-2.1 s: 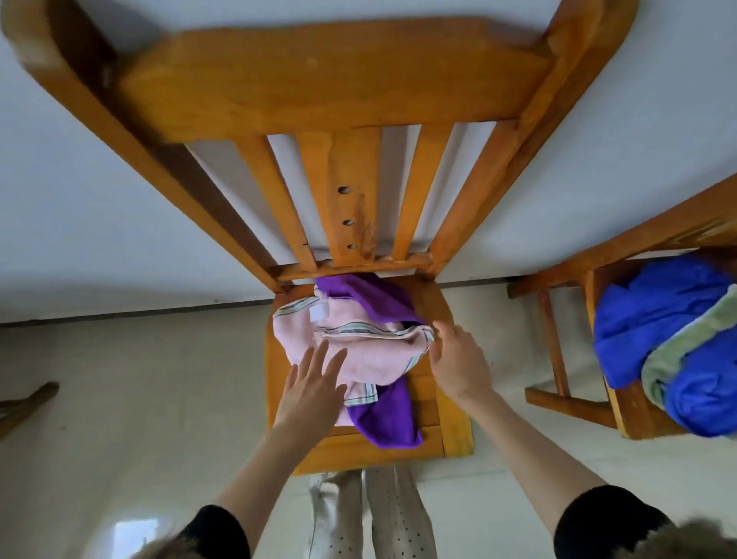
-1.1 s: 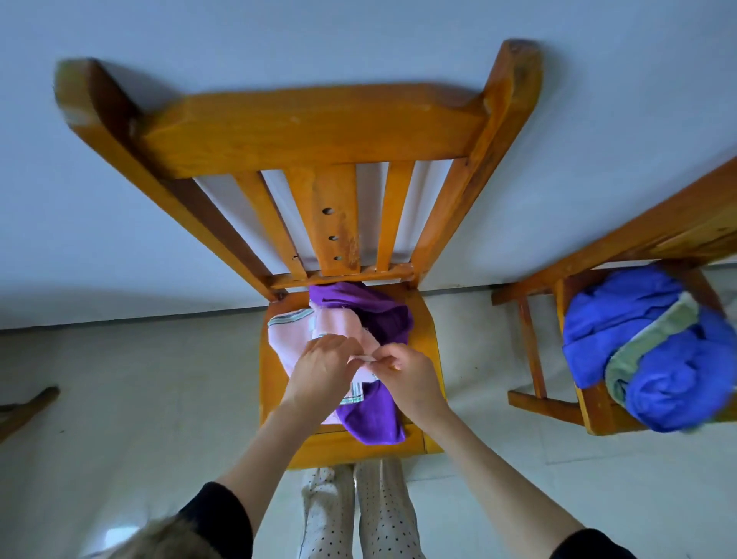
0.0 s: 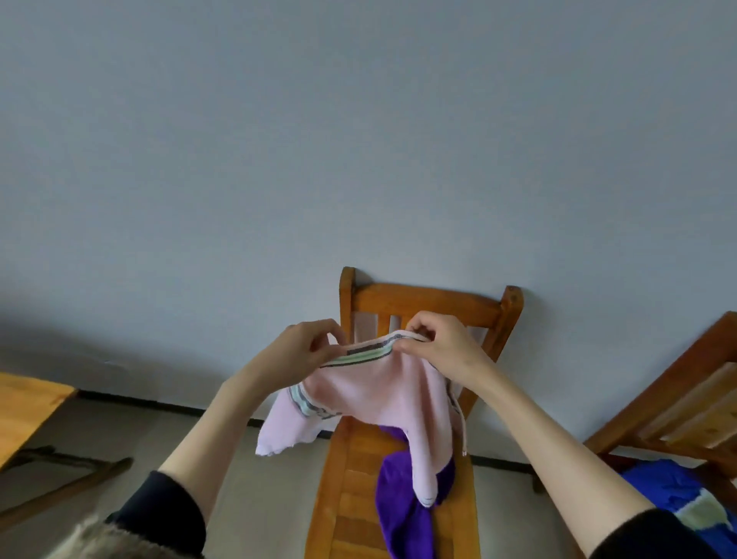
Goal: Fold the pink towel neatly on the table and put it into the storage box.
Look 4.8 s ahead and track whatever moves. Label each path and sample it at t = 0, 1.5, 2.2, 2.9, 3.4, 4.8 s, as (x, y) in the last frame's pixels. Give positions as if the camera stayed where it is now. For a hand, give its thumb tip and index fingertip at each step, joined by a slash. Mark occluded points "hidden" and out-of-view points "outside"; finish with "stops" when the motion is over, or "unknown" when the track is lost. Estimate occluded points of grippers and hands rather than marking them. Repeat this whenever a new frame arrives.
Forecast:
pink towel with striped border: (371, 390) outside outside outside outside outside
right hand: (391, 342)/(402, 345) outside outside outside outside outside

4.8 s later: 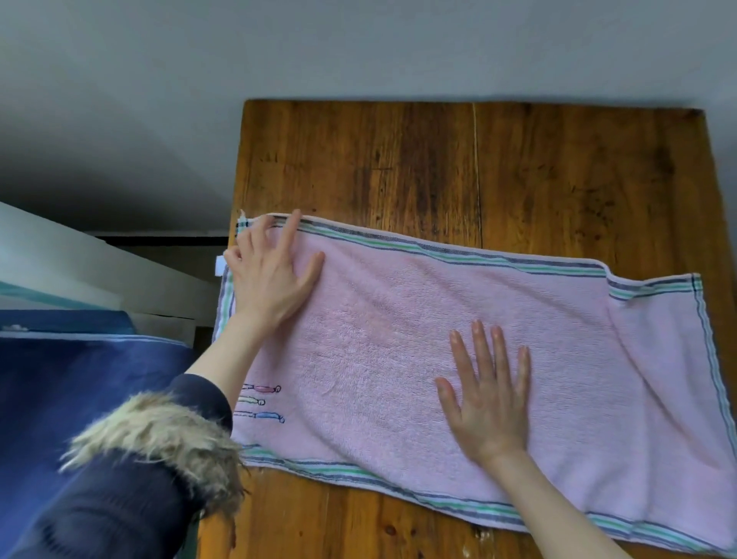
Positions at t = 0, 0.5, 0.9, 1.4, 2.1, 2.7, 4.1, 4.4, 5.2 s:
pink towel with striped border: (461, 378) (451, 365) (451, 365) (451, 365) (451, 365) (451, 365) (482, 356) (471, 353) (435, 358)
left hand: (319, 253)/(296, 217) (310, 244)/(287, 205) (430, 326)/(422, 283) (517, 332)/(505, 290) (596, 309)/(584, 266) (636, 389)/(631, 341) (713, 460)/(698, 468) (660, 451)/(661, 459) (537, 444)/(545, 460)
right hand: (440, 370)/(456, 336) (438, 367)/(453, 331) (454, 362)/(459, 324) (669, 311)/(663, 278) (688, 299)/(691, 261) (735, 375)/outside outside outside (639, 227)/(629, 233)

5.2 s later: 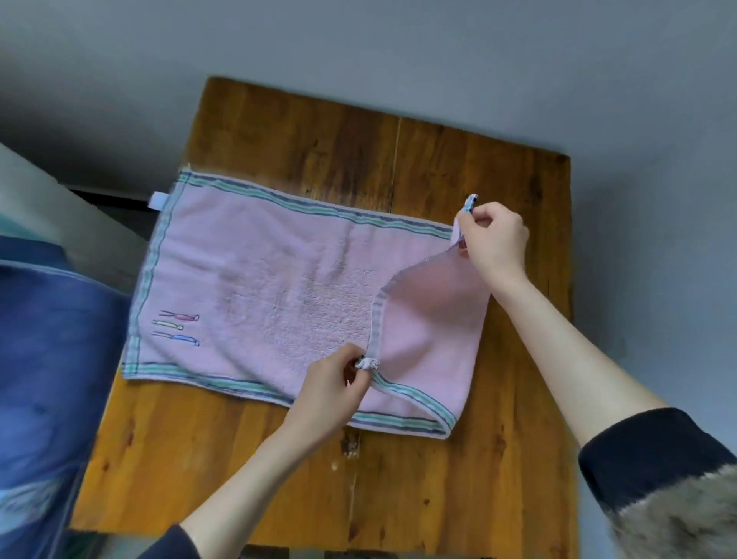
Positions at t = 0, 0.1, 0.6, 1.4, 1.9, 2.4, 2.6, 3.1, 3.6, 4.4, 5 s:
pink towel with striped border: (317, 305) (308, 304) (273, 298) (305, 333) (325, 391) (322, 392) (322, 392) (329, 381) (327, 384) (318, 172) (265, 179)
left hand: (369, 363)/(370, 373) (322, 366)/(314, 380) (103, 370)/(96, 387) (146, 296)/(148, 312) (237, 274)/(235, 273) (229, 276)/(227, 282) (217, 274)/(218, 282) (219, 244)/(220, 248) (235, 260)/(223, 262) outside outside
right hand: (464, 208)/(462, 214) (424, 189)/(421, 198) (175, 155)/(177, 165) (310, 279)/(326, 247) (403, 340)/(409, 344) (398, 294)/(408, 290) (407, 298)/(408, 301) (417, 252)/(415, 256) (402, 250)/(402, 254) (603, 108)/(609, 73) outside

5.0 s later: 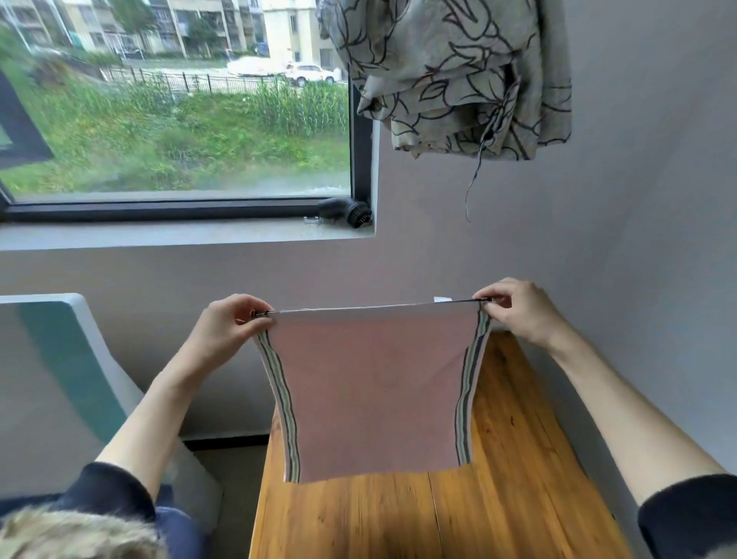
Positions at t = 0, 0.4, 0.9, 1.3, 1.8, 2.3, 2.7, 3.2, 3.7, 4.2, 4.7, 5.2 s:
pink towel with striped border: (374, 390) (373, 379) (369, 379) (379, 325) (392, 493) (399, 517) (398, 489) (394, 487) (392, 485) (394, 484) (394, 484) (399, 493)
left hand: (272, 321)/(271, 311) (274, 327)/(271, 329) (282, 311)/(280, 310) (283, 302)/(283, 300) (304, 541)/(305, 538) (315, 540)/(313, 543) (319, 448)/(321, 448) (321, 441)/(321, 441) (322, 438)/(321, 438) (385, 479)/(378, 449) (365, 471)/(355, 446) (319, 486)/(308, 492)
right hand: (482, 305)/(471, 298) (482, 315)/(476, 313) (464, 306)/(461, 306) (480, 285)/(475, 278) (500, 524)/(497, 519) (496, 524)/(496, 526) (470, 437)/(469, 437) (458, 430)/(457, 432) (453, 428)/(456, 431) (407, 466)/(410, 439) (426, 461)/(433, 434) (378, 504)/(384, 475)

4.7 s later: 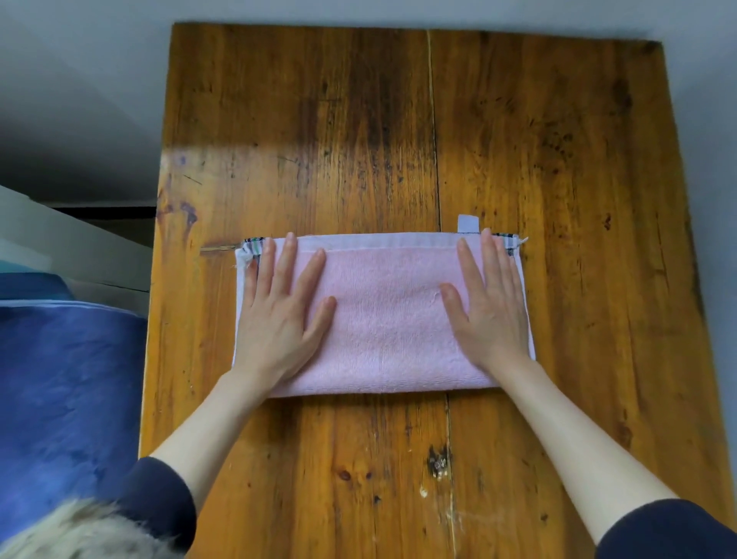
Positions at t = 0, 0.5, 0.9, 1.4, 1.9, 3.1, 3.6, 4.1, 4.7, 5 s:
pink towel with striped border: (382, 313) (390, 322) (363, 316) (355, 314) (422, 315) (430, 318) (429, 314) (441, 325) stops
left hand: (330, 296)/(317, 249) (250, 309)/(235, 313) (223, 283)/(215, 292) (246, 258)/(253, 248) (477, 307)/(471, 296) (509, 387)/(489, 348) (451, 414)/(461, 359) (413, 367)/(445, 343) (430, 336)/(426, 282) (427, 332)/(427, 279)
right hand: (445, 282)/(464, 237) (352, 343)/(367, 297) (360, 325)/(375, 279) (366, 309)/(373, 264) (515, 368)/(497, 353) (516, 267)/(510, 257) (488, 373)/(491, 354) (513, 362)/(522, 324) (453, 309)/(466, 265) (451, 309)/(461, 264)

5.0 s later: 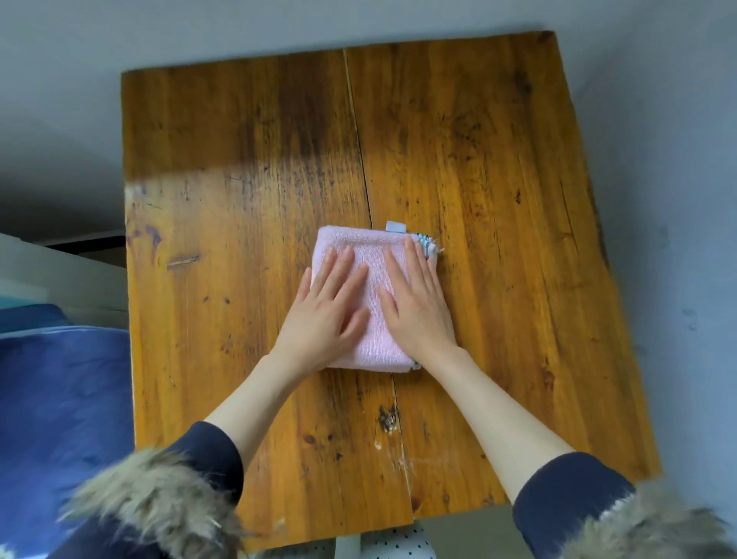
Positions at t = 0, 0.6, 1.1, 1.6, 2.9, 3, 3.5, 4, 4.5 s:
pink towel with striped border: (371, 299) (371, 295) (371, 311) (369, 340) outside outside outside outside outside
left hand: (365, 304)/(361, 260) (331, 292)/(318, 267) (333, 314)/(321, 290) (317, 359)/(300, 331) outside outside outside outside outside
right hand: (385, 283)/(389, 244) (416, 284)/(431, 290) (402, 296)/(416, 292) (412, 306)/(407, 300) outside outside outside outside outside

